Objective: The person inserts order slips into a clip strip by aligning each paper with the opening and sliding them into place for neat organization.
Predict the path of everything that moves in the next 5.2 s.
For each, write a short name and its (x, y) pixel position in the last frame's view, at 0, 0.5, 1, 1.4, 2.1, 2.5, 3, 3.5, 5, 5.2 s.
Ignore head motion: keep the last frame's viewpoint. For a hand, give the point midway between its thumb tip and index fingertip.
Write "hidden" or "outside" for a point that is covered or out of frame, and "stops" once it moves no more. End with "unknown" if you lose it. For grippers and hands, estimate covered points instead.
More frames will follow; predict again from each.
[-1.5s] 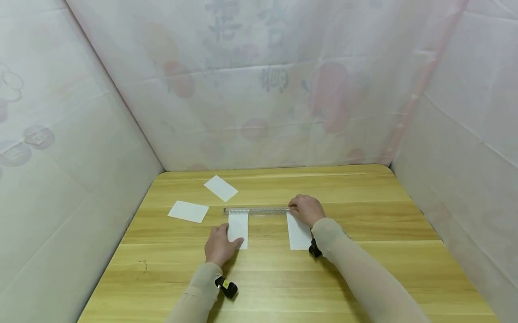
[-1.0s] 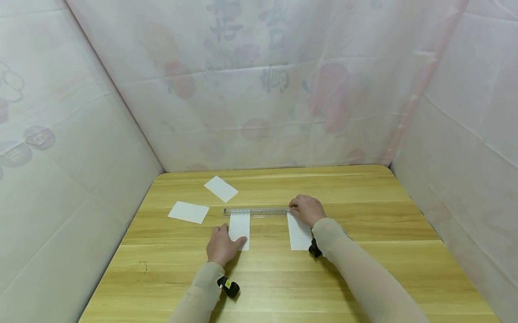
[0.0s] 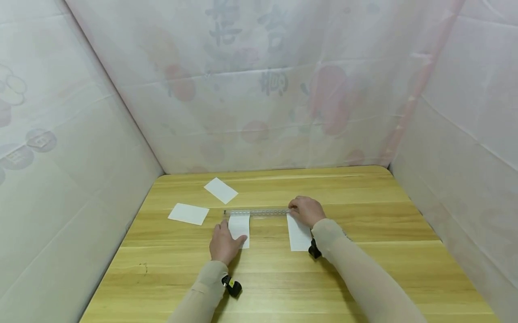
white paper order slip: (239, 231) (238, 229) (239, 232) (241, 231) (243, 231) (244, 230) (246, 230) (247, 230) (252, 231) (253, 230)

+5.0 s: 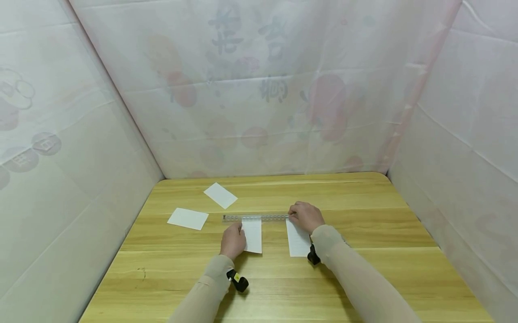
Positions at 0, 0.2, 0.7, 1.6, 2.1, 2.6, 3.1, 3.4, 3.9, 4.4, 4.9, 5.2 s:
left hand: (249, 228) (250, 227) (250, 227) (251, 231) (253, 231) (254, 231) (254, 230) (254, 230) (255, 230) stops

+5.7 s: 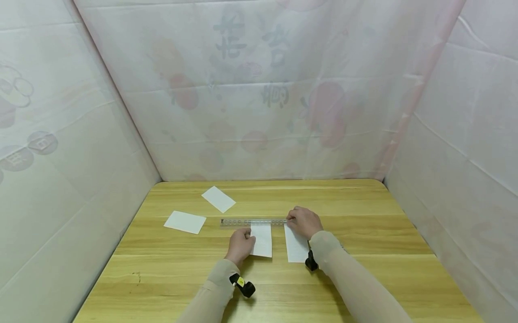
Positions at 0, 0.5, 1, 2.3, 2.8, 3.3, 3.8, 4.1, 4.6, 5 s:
white paper order slip: (261, 239) (262, 238) (263, 238) (266, 239) (268, 239) (269, 239) stops
left hand: (260, 234) (261, 234) (262, 233) (265, 234) (267, 234) (268, 234) stops

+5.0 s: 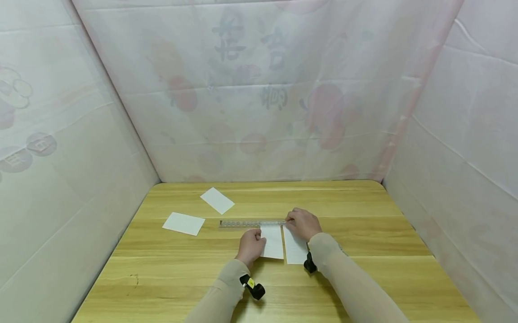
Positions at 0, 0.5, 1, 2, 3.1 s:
left hand: (271, 236) (272, 235) (272, 235) (278, 246) (278, 246)

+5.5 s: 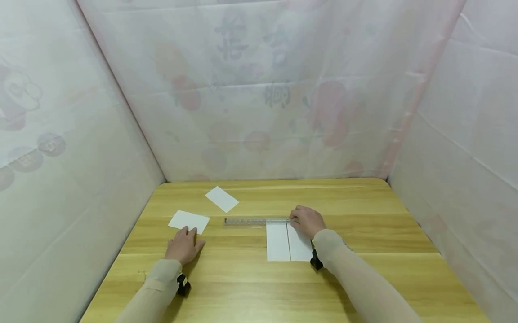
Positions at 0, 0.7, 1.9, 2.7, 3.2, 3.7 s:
white paper order slip: (189, 222) (186, 225) (183, 232) (194, 240) stops
left hand: (205, 237) (205, 244) (205, 250) (208, 258) (206, 244) (206, 245)

